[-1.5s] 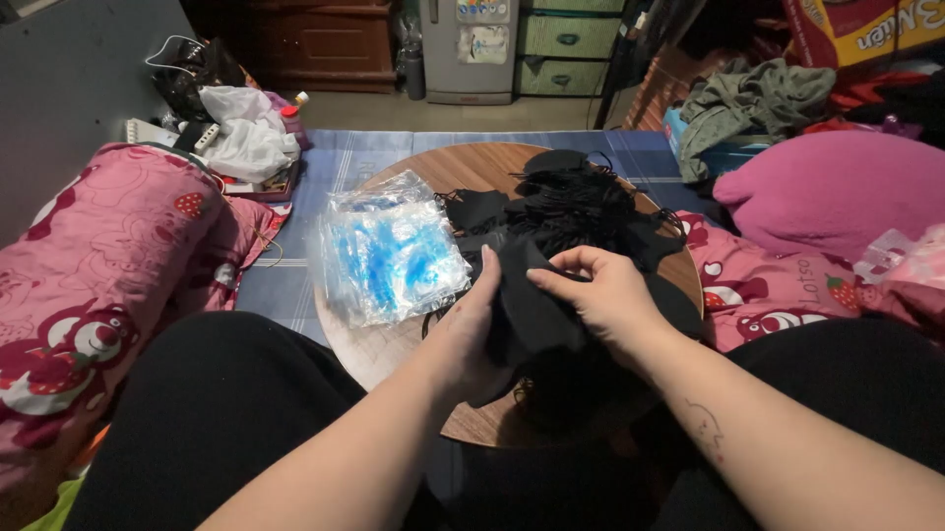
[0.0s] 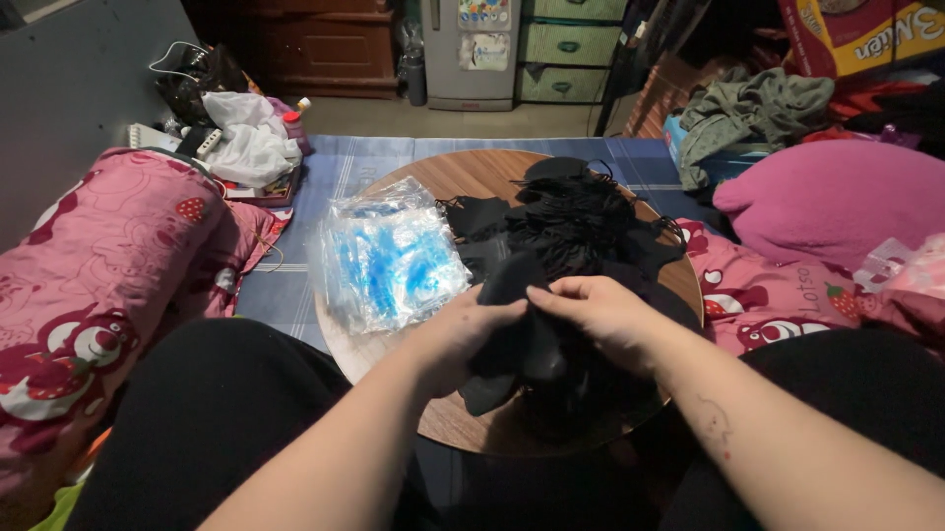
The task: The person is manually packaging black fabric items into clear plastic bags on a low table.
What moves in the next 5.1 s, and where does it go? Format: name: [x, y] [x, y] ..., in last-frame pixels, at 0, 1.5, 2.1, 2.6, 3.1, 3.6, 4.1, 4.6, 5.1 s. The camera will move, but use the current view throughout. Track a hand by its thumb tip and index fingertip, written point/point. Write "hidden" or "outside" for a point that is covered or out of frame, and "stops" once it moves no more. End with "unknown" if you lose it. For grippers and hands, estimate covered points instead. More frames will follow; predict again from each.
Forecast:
stack of black fabric masks: [517, 322] [525, 315] [481, 355] [480, 353] [487, 349] [488, 363] [489, 370] [492, 342] [495, 339]
clear plastic bag: [394, 265] [390, 261] [440, 275] [457, 273] [470, 287] [459, 298] [453, 299] [469, 286] [447, 292]
left hand: [545, 289]/[523, 290] [367, 281]/[361, 302] [414, 287]/[404, 290] [396, 278]/[421, 300] [382, 264]/[414, 284] [411, 270]/[397, 279] [401, 280]/[367, 256] [454, 260]/[458, 273] [405, 245]/[414, 223]
right hand: [527, 297]/[531, 304] [533, 293]/[543, 302] [506, 352]/[503, 331] [502, 351]/[502, 335] [508, 346]/[509, 331] [510, 356]/[513, 342] [500, 367]/[503, 352] [508, 335]/[516, 322] [508, 337]/[512, 325]

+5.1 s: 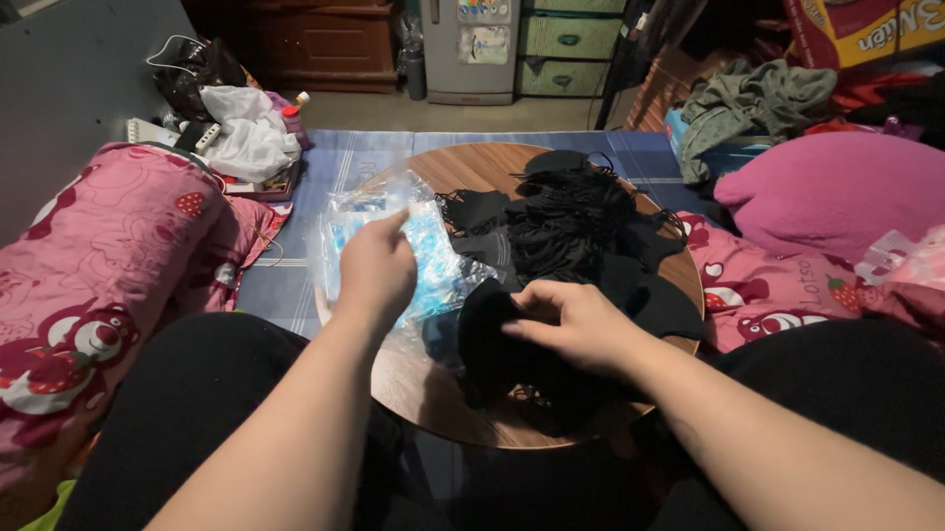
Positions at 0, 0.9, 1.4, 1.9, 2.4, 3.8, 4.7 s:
stack of black fabric masks: [495, 333] [494, 357] [518, 344] [528, 335] [541, 331] [533, 295] [514, 293]
clear plastic bag: [446, 286] [487, 307] [515, 321] [524, 317] [530, 316] [545, 295] [529, 287]
left hand: [403, 239]/[413, 216] [484, 294]/[488, 308] [498, 294]/[509, 272] [506, 298]/[514, 277] [528, 295]/[533, 275] [469, 259]/[462, 260] [499, 265]/[491, 273]
right hand: [508, 331]/[512, 319] [502, 362]/[510, 349] [516, 316]/[527, 326] [538, 287]/[539, 303] [541, 276]/[547, 292] [536, 272]/[540, 277] [530, 290]/[557, 300]

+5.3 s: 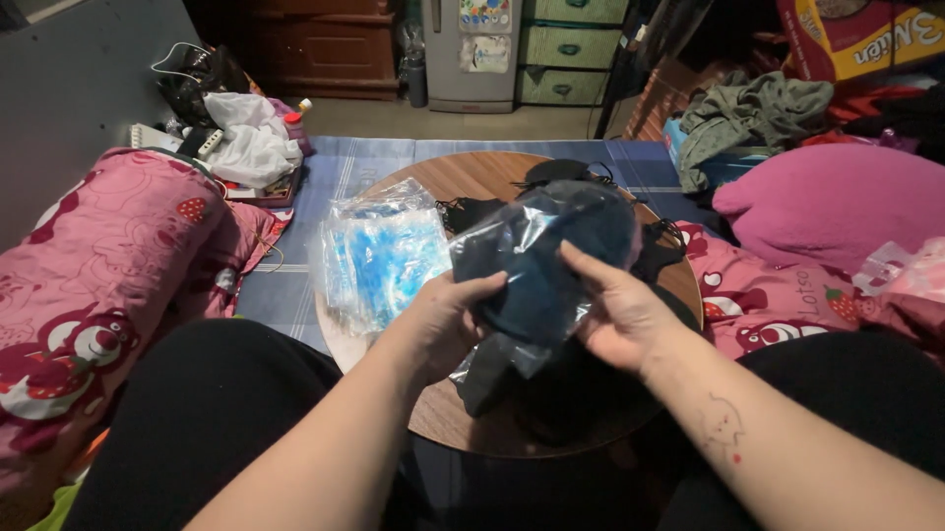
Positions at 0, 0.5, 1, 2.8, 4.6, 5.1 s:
stack of black fabric masks: [543, 273] [547, 287] [538, 302] hidden hidden hidden
clear plastic bag: [540, 274] [553, 281] [538, 299] hidden hidden hidden
left hand: [513, 270]/[502, 262] [495, 256]/[505, 266] [535, 304]/[517, 305] [412, 259]/[430, 262] [427, 281]/[442, 285] [499, 324]/[503, 356]
right hand: [570, 237]/[550, 250] [594, 230]/[591, 224] [645, 225]/[613, 241] unknown

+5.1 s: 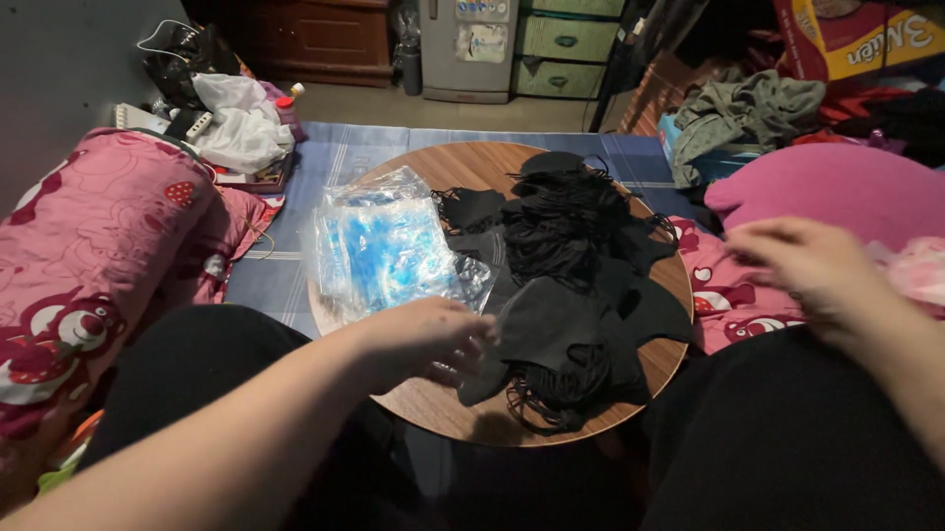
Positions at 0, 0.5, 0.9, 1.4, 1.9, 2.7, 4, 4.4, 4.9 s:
bunch of black fabric masks: [543, 320] [543, 320] [541, 320] [546, 309] [557, 306] [521, 322] [464, 286] [492, 316] [510, 322]
black fabric mask: hidden hidden hidden hidden hidden hidden [557, 281] [520, 309] [521, 322]
left hand: [491, 319]/[495, 350] [509, 356]/[479, 373] [481, 387]/[461, 392] [480, 370]/[463, 378] [480, 346]/[465, 352] [526, 259]/[526, 302] [467, 247]/[467, 267] [495, 248]/[512, 282] [539, 297]/[530, 304]
right hand: [731, 242]/[734, 235] [560, 323]/[583, 298] [557, 334]/[581, 294] [573, 298]/[580, 286] [590, 291]/[597, 283] [543, 291]/[538, 264] [571, 267]/[582, 250] [527, 290]/[533, 269] [518, 303]/[527, 282]

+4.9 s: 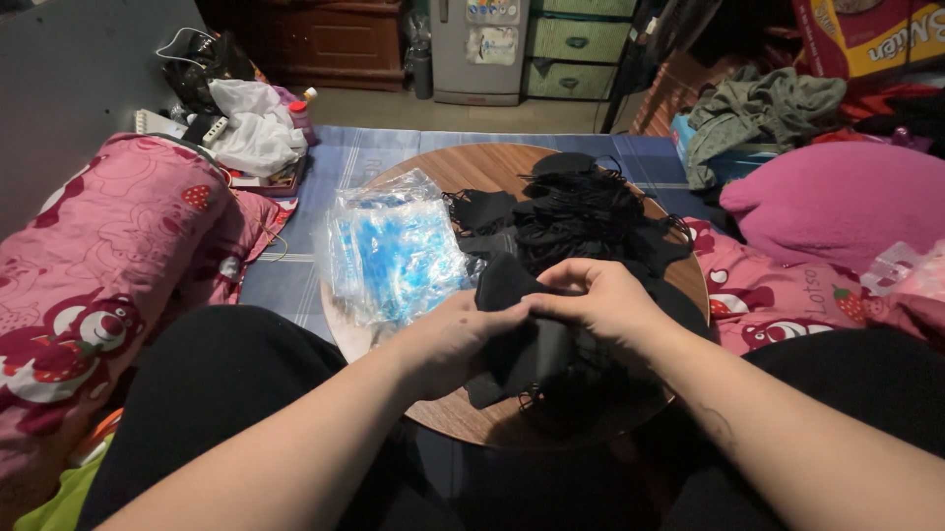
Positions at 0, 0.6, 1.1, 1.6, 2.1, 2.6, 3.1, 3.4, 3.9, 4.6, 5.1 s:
bunch of black fabric masks: [517, 324] [517, 327] [492, 299] [488, 299] [491, 301] [480, 302] [513, 324] [522, 328] [523, 329] [498, 320] [498, 320]
black fabric mask: hidden hidden [571, 321] [571, 321] [569, 319] [544, 291] [527, 321] [530, 329] [532, 329] hidden hidden
left hand: [547, 299]/[538, 306] [540, 301]/[539, 313] [492, 272]/[493, 281] [487, 275]/[486, 281] [487, 279]/[488, 285] [494, 295]/[496, 300] [486, 224]/[530, 286] [542, 280]/[534, 303] [541, 282]/[535, 306] [494, 283]/[499, 300] [493, 284]/[496, 301]
right hand: [526, 305]/[535, 284] [527, 300]/[540, 290] [623, 294]/[633, 281] [570, 322]/[592, 303] [567, 328]/[588, 313] [564, 267]/[570, 241] [530, 299]/[536, 277] [528, 297]/[535, 279] [529, 295]/[535, 282] [569, 319]/[594, 303] [571, 329]/[592, 309]

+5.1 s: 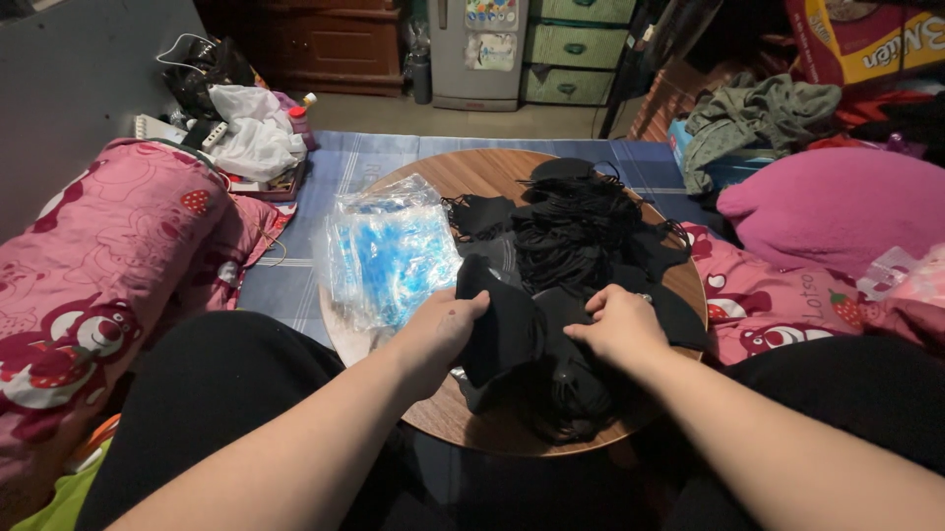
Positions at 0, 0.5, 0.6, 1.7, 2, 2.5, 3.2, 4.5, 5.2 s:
bunch of black fabric masks: [498, 324] [499, 326] [499, 326] [504, 331] [513, 324] [515, 330] [516, 331] [511, 326] [493, 320]
black fabric mask: [565, 327] [565, 326] [565, 323] [524, 322] [522, 318] [524, 330] [523, 331] [518, 326] hidden
left hand: [492, 289]/[496, 305] [491, 290]/[495, 308] [490, 289]/[495, 307] [525, 309]/[538, 322] [488, 235]/[537, 294] [539, 291]/[541, 307] [543, 298]/[537, 308] [538, 282]/[526, 302] [500, 289]/[496, 302]
right hand: [570, 334]/[590, 313] [568, 335]/[584, 316] [565, 329]/[581, 315] [519, 298]/[527, 284] [521, 295]/[531, 281] [522, 300]/[535, 290] [520, 290]/[516, 272] [521, 297]/[515, 261] [561, 329]/[590, 311]

